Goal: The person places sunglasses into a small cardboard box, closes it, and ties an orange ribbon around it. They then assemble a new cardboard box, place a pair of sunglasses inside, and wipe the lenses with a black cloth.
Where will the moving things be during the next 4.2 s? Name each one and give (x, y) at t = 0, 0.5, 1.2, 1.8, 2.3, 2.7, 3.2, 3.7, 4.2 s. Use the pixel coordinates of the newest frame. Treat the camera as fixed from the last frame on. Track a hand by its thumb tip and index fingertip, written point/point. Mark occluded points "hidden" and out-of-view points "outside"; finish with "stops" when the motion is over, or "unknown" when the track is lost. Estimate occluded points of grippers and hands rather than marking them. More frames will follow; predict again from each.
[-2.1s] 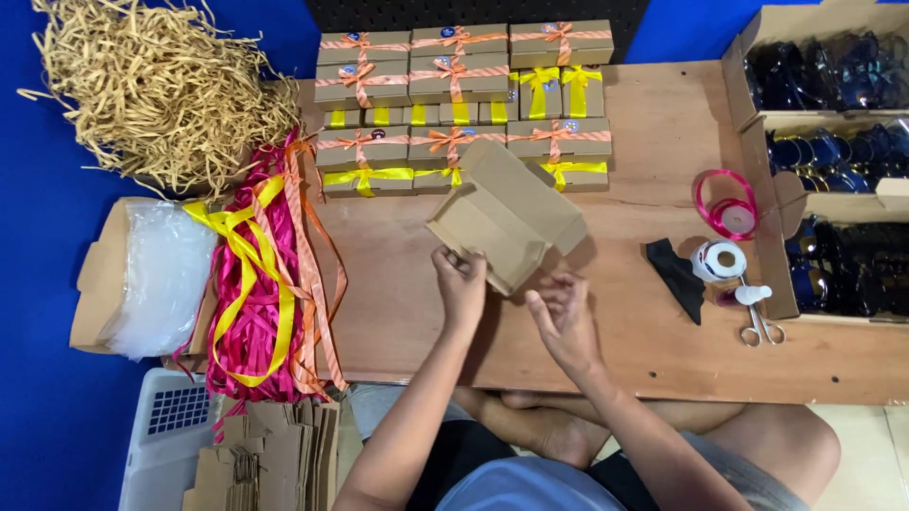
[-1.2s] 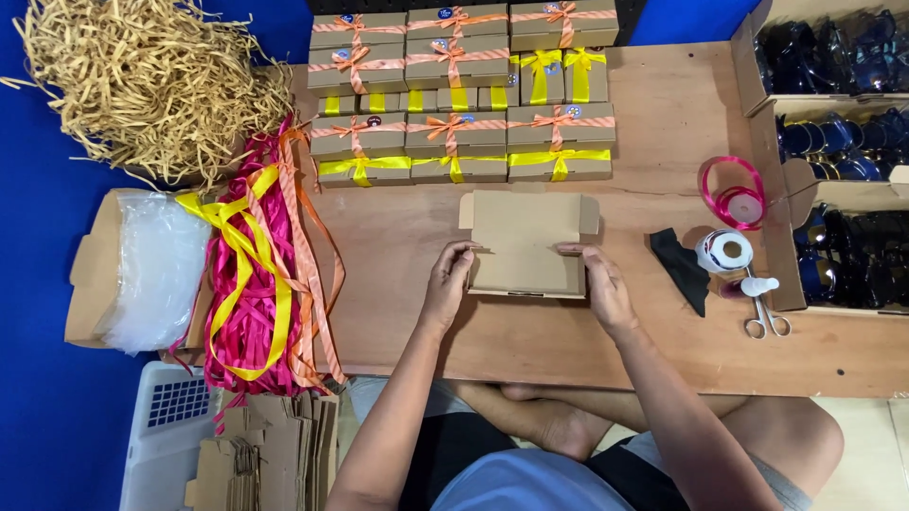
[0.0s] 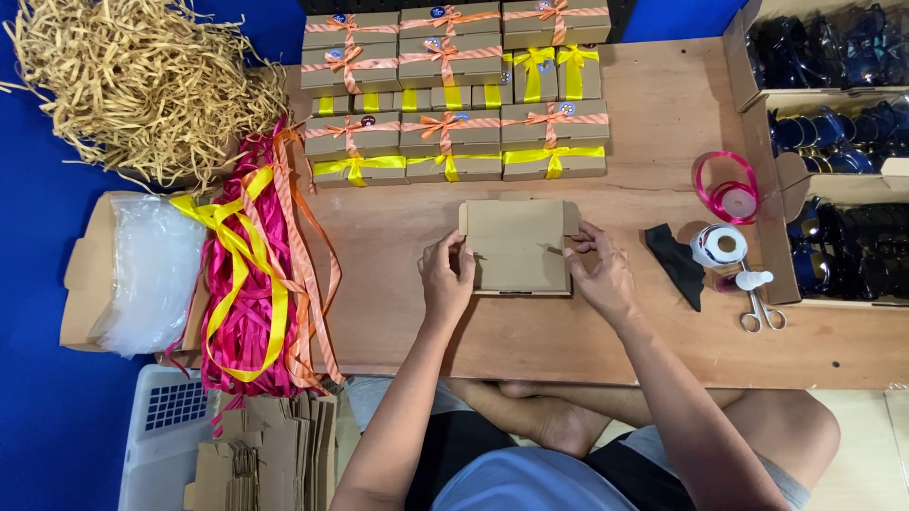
small brown cardboard box: (520, 250) (520, 252) (521, 263) (523, 267) stops
left hand: (471, 252)/(460, 231) (471, 253)/(456, 232) (473, 257)/(465, 244) (463, 262)/(471, 245) (471, 275)/(467, 248) (470, 274)/(468, 257) (471, 275)/(465, 255) (471, 276)/(466, 259) (473, 276)/(468, 266)
right hand: (565, 254)/(580, 223) (569, 257)/(586, 225) (563, 256)/(570, 238) (566, 254)/(575, 233) (570, 253)/(578, 231) (577, 252)/(574, 236) (583, 268)/(581, 246) (582, 276)/(578, 252) (576, 271)/(583, 248)

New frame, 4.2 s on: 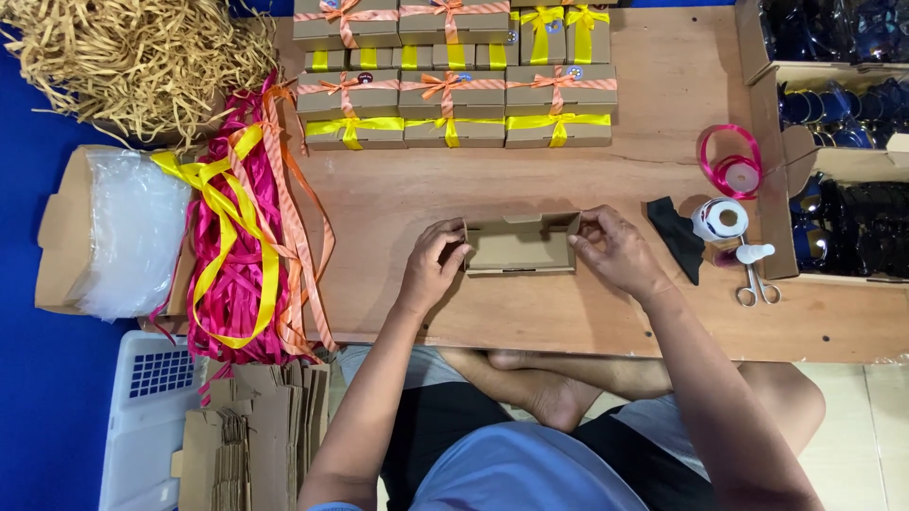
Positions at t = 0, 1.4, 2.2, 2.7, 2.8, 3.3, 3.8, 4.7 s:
small brown cardboard box: (520, 244) (519, 243) (515, 225) (516, 207) (515, 206) (509, 200) (505, 194) (508, 191)
left hand: (470, 247)/(465, 237) (472, 264)/(470, 238) (480, 250)/(468, 222) (486, 237)/(460, 184) (485, 235)/(457, 182) (484, 233)/(443, 178) (480, 225)/(444, 180) (479, 220)/(451, 180)
right hand: (573, 244)/(581, 221) (573, 256)/(569, 235) (546, 252)/(565, 218) (559, 226)/(573, 202) (558, 221)/(570, 201) (554, 204)/(563, 191) (681, 228)/(674, 222) outside

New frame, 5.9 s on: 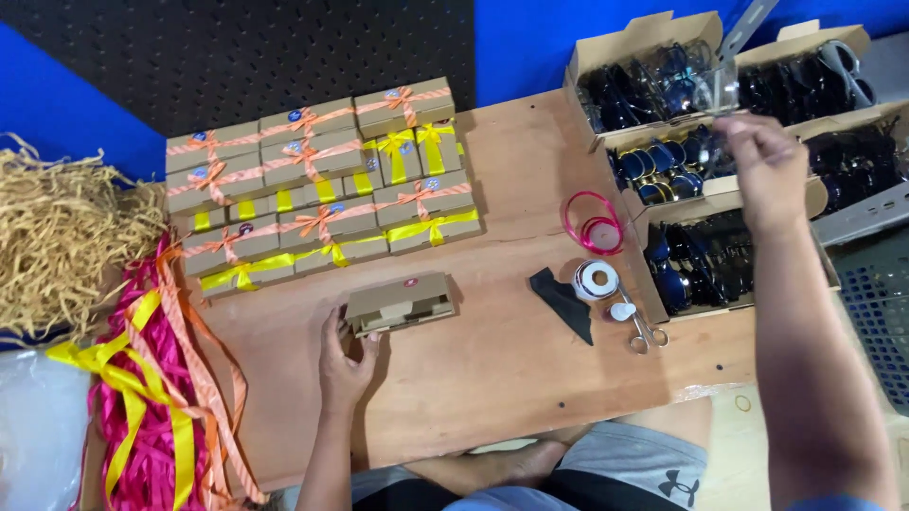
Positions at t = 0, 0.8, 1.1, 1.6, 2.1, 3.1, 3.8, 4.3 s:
small brown cardboard box: (399, 304) (370, 328) stops
thin metal-framed glasses: (714, 128) (424, 364) (450, 341) (397, 384) (400, 404) (407, 356) (421, 348) (402, 370)
black cleaning cloth: (562, 302) (562, 302) (562, 302) (562, 302) (562, 302) (537, 290) (413, 380) (430, 390)
left hand: (374, 339)/(338, 311) (409, 365)/(404, 351) (369, 413)/(390, 405) (398, 388)/(396, 371) (401, 441)/(386, 376) (418, 401)/(379, 373) (424, 394)/(397, 373) (405, 379)/(408, 366)
right hand: (729, 137)/(718, 128) (440, 388)/(437, 375) (455, 353)/(453, 348) (425, 407)/(420, 402) (417, 396)/(420, 405) (544, 306)/(550, 303) (411, 398)/(411, 387) (422, 386)/(422, 374)

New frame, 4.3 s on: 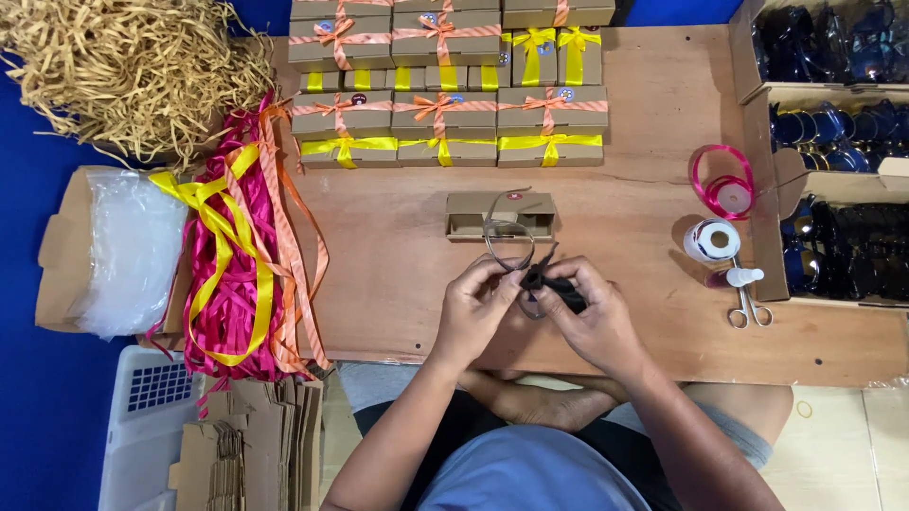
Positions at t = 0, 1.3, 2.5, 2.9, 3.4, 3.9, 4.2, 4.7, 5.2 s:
thin metal-framed glasses: (520, 268) (519, 264) (513, 260) (510, 268) (504, 277) (506, 283) (500, 284) (507, 288) (510, 283)
black cleaning cloth: (557, 291) (563, 266) (537, 289) (539, 296) (546, 299) (535, 308) (541, 311) (539, 315) (536, 326)
left hand: (522, 278)/(526, 267) (519, 270)/(521, 273) (523, 269)/(521, 284) (521, 280)/(520, 287) (511, 289)/(510, 293) (509, 298)/(515, 299) (497, 297)/(501, 299) (509, 304)/(513, 310) (512, 300)/(513, 307)
right hand: (539, 288)/(543, 276) (596, 239)/(581, 246) (546, 297)/(548, 245) (546, 303)/(555, 248) (554, 302)/(563, 252) (544, 321)/(550, 267) (545, 326)/(553, 269) (545, 337)/(545, 276) (543, 330)/(535, 293)

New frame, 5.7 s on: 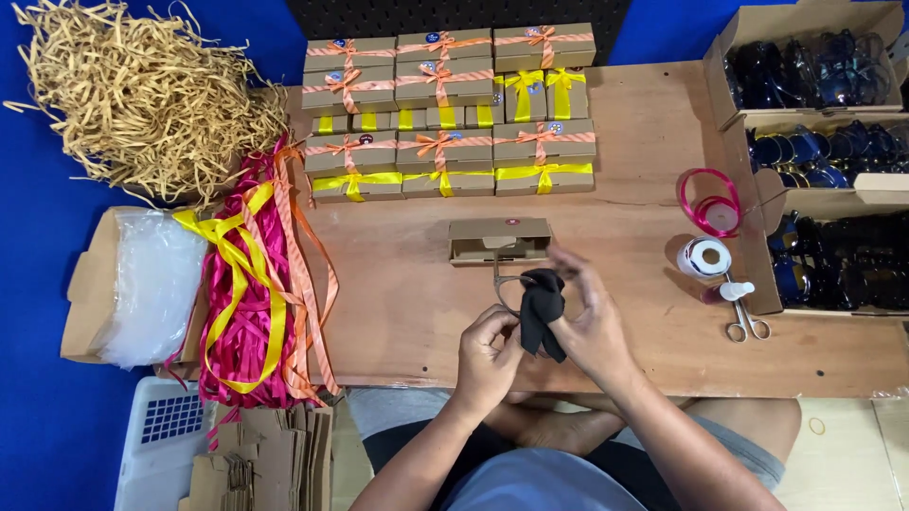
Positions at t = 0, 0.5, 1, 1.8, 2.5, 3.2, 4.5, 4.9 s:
thin metal-framed glasses: (513, 299) (519, 302) (528, 313) (545, 314) (539, 313) (534, 314) (539, 322) (530, 321)
black cleaning cloth: (541, 309) (536, 299) (537, 296) (549, 287) (541, 296) (536, 290) (550, 297) (542, 304)
left hand: (528, 320)/(528, 333) (531, 321)/(531, 333) (531, 323)/(526, 339) (543, 325)/(533, 337) (533, 335)/(534, 326) (531, 327)/(526, 324) (539, 330)/(532, 333) (540, 337)/(536, 336)
right hand: (536, 291)/(548, 250) (533, 308)/(538, 259) (531, 310)/(550, 236) (544, 301)/(573, 222) (540, 310)/(562, 240) (539, 308)/(546, 241) (552, 314)/(566, 242) (542, 325)/(556, 251)

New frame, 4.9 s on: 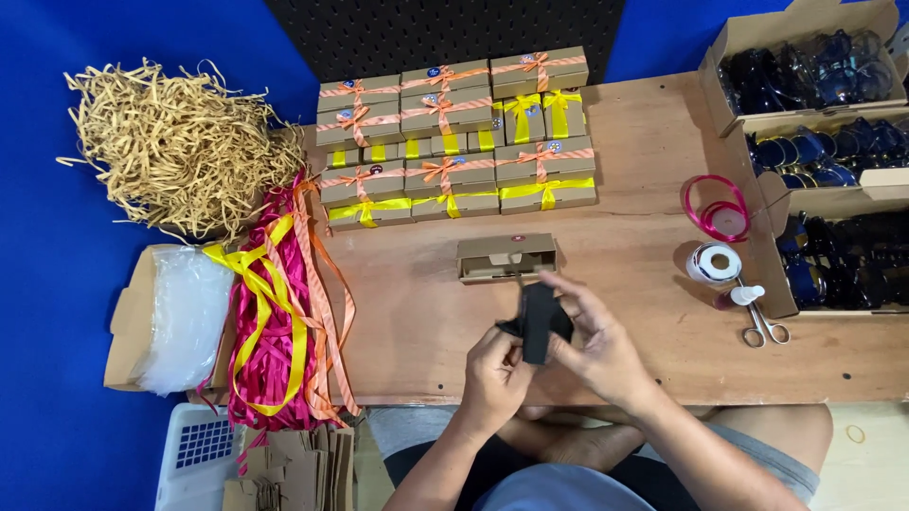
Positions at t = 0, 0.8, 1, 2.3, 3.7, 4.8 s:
black cleaning cloth: (540, 321) (541, 321) (549, 317) (548, 328) (560, 329) (550, 329)
right hand: (541, 341)/(550, 268) (544, 337)/(550, 279) (552, 335)/(559, 274) (553, 355)/(548, 286) (564, 343)/(578, 277) (547, 343)/(560, 272)

